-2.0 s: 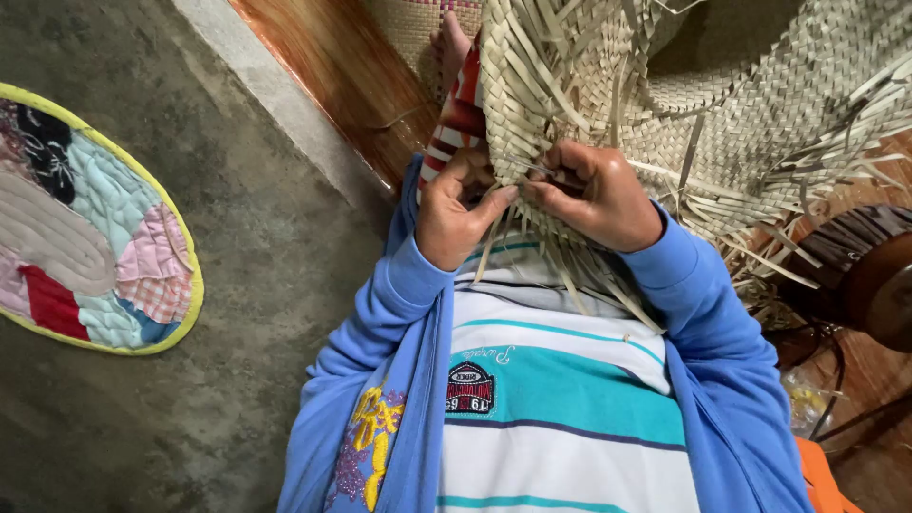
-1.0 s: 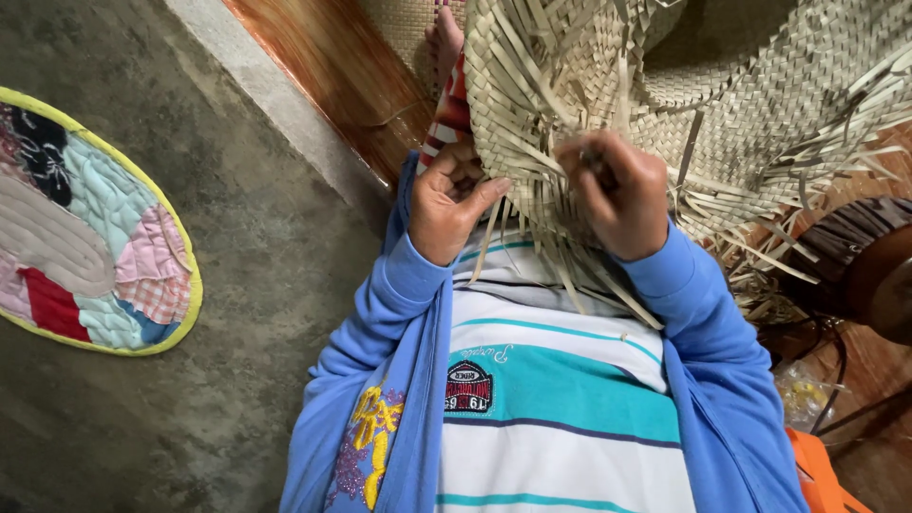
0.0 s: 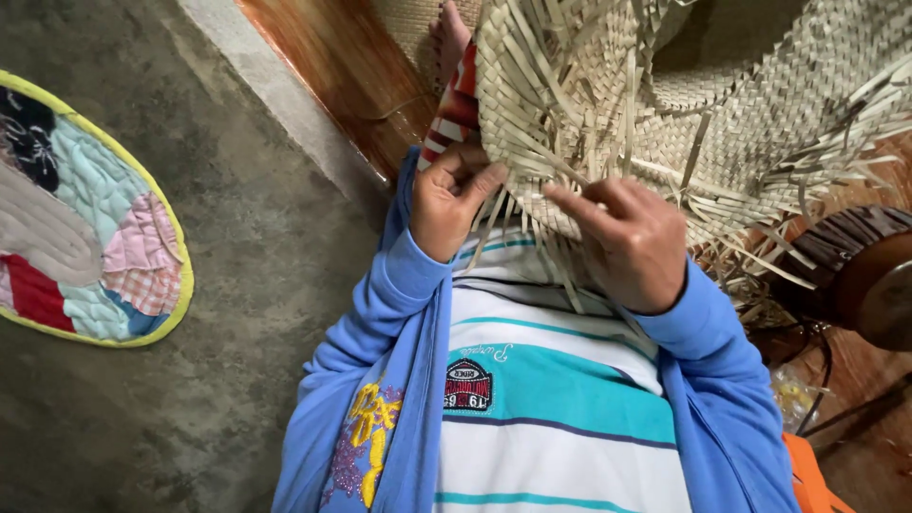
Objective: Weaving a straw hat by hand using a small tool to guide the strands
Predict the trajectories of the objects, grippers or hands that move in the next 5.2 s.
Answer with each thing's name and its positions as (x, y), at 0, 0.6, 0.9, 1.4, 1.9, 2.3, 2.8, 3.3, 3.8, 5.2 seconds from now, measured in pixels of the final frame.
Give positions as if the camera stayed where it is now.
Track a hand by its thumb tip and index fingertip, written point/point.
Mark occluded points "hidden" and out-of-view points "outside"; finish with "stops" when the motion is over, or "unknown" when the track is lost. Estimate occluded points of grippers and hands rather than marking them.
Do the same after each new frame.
woven straw hat: (678, 100) (678, 104) (680, 103) (681, 101) (671, 108) (672, 104) (681, 95) (692, 62) (696, 53) (707, 92)
small metal weaving tool: (539, 191) (535, 182) (534, 178) (536, 179) (530, 188) (523, 182) (514, 186) (522, 181) (525, 178) (527, 191)
left hand: (502, 171)/(496, 164) (489, 156)/(496, 161) (511, 175)/(499, 161) (516, 177)/(495, 154) (511, 190)/(502, 165) (499, 181)/(503, 176) (500, 195)/(499, 174) (496, 190)/(505, 190) (491, 187)/(483, 180) (513, 195)/(492, 180)
right hand: (577, 203)/(552, 192) (573, 196)/(556, 189) (576, 197)/(552, 185) (580, 199)/(553, 190) (570, 192)/(547, 193) (568, 191)/(546, 186) (545, 195)/(538, 193) (550, 187)/(551, 188) (551, 185)/(554, 184) (547, 194)/(545, 192)

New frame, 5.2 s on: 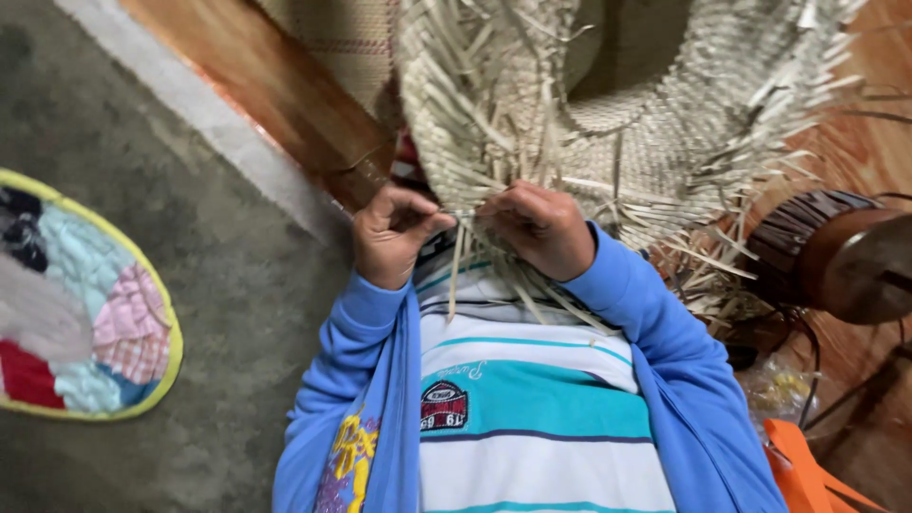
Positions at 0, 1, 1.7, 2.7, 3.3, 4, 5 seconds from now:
woven straw hat: (606, 107) (585, 117) (588, 117) (584, 118) (582, 116) (589, 116) (577, 116)
left hand: (459, 220)/(437, 209) (456, 209)/(427, 194) (449, 198)/(443, 200) (448, 189)/(443, 194) (462, 208)/(449, 186) (457, 214)/(456, 197) (450, 232)/(461, 232)
right hand: (486, 214)/(483, 213) (486, 209)/(479, 214) (507, 217)/(479, 206) (519, 217)/(491, 212) (516, 214)/(496, 216) (517, 219)/(499, 221) (494, 212)/(496, 210)

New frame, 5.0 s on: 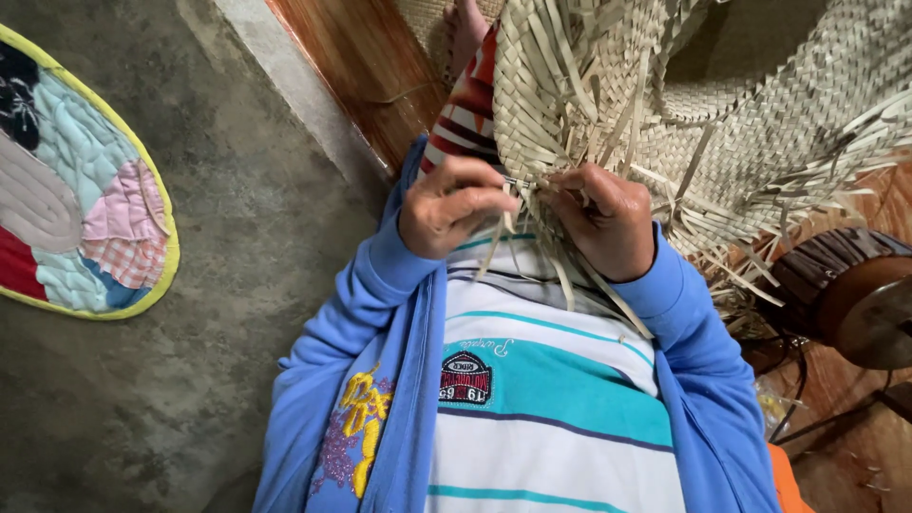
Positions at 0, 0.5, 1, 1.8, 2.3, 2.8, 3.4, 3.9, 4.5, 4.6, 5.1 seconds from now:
woven straw hat: (685, 107) (686, 107) (685, 109) (690, 115) (708, 103) (730, 90) (710, 103) (693, 111) (688, 112) stops
small metal weaving tool: (523, 182) (529, 185) (531, 188) (540, 187) (537, 189) (533, 188) (532, 180) (542, 173) (539, 190) stops
left hand: (505, 201)/(517, 204) (507, 197)/(502, 185) (510, 191)/(502, 177) (512, 187)/(502, 185) (508, 190)/(489, 161) (509, 152)/(476, 136) (518, 173)/(509, 181) (504, 168)/(497, 170) (506, 161)/(501, 162) (504, 162)/(497, 161) (521, 182)/(512, 160)
right hand: (552, 190)/(558, 189) (546, 191)/(560, 193) (543, 195)/(555, 194) (557, 190)/(553, 196) (561, 194)/(559, 194) (558, 194)/(553, 197) (567, 196)/(547, 186) (584, 212)/(555, 183) (574, 203)/(559, 200) (579, 202)/(564, 196) (569, 197)/(557, 195)

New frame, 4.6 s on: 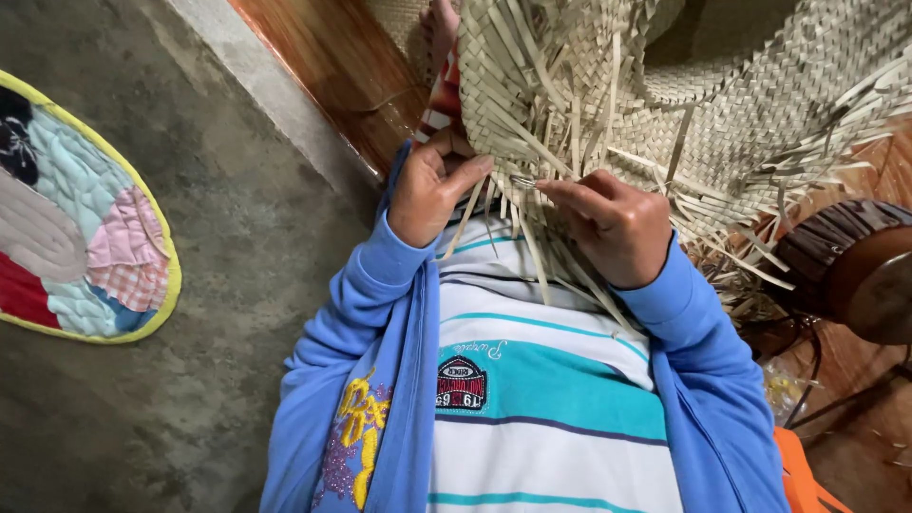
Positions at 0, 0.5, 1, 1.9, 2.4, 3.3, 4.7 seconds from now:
left hand: (489, 161)/(483, 159) (506, 179)/(497, 157) (493, 181)/(494, 170) (488, 186)/(495, 176) (488, 188)/(496, 178) (490, 183)/(497, 185) (496, 198)/(497, 198)
right hand: (565, 196)/(548, 191) (556, 191)/(543, 190) (562, 201)/(531, 192) (551, 194)/(533, 192) (550, 185)/(537, 188) (555, 197)/(534, 193) (563, 201)/(542, 201)

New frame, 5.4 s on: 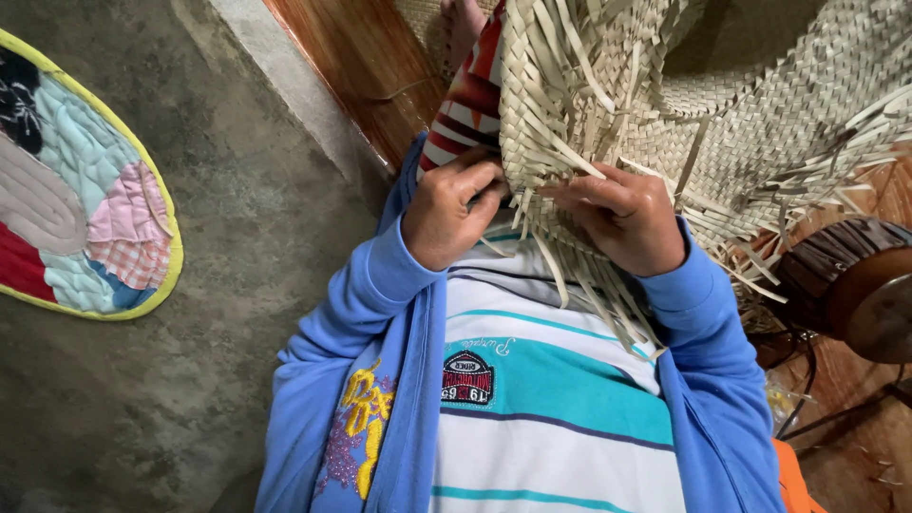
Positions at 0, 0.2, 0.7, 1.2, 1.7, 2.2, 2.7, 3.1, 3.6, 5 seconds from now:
woven straw hat: (688, 105) (687, 104) (687, 102) (685, 94) (678, 100) (688, 107) (732, 56) (748, 54) (719, 71) (682, 125)
small metal weaving tool: (530, 190) (522, 190) (534, 189) (518, 169) (552, 190) (529, 182) (507, 198) (515, 189) (513, 175) (522, 183)
left hand: (504, 183)/(511, 186) (499, 192)/(513, 194) (503, 194)/(508, 187) (497, 172)/(494, 149) (498, 181)/(495, 161) (508, 185)/(509, 166) (505, 196)/(504, 163) (512, 191)/(518, 172) (490, 170)/(487, 170) (483, 167)/(492, 174)
right hand: (561, 196)/(556, 200) (553, 198)/(562, 200) (572, 200)/(553, 197) (548, 188)/(530, 180) (598, 201)/(575, 204) (565, 198)/(552, 191) (539, 178)/(527, 174) (545, 175)/(532, 165) (531, 173)/(528, 164) (552, 206)/(540, 196)

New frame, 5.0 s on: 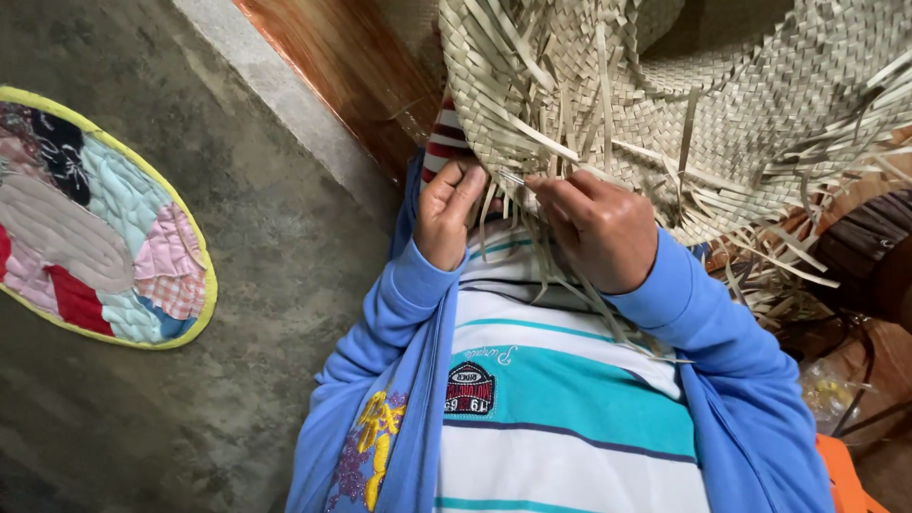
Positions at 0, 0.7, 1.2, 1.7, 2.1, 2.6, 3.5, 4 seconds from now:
small metal weaving tool: (514, 178) (559, 190) (524, 190) (524, 192) (523, 185) (517, 186) (522, 189) (525, 190)
left hand: (478, 168)/(489, 174) (505, 192)/(494, 176) (508, 195)/(495, 179) (493, 185)/(490, 180) (491, 195)/(491, 179) (506, 193)/(503, 182) (509, 179)/(505, 178) (510, 178)/(507, 182)
right hand: (548, 197)/(534, 188) (560, 198)/(564, 184) (550, 209)/(544, 198) (557, 212)/(545, 198) (557, 208)/(545, 196) (539, 222)/(528, 198) (543, 216)/(526, 194) (545, 216)/(532, 197)

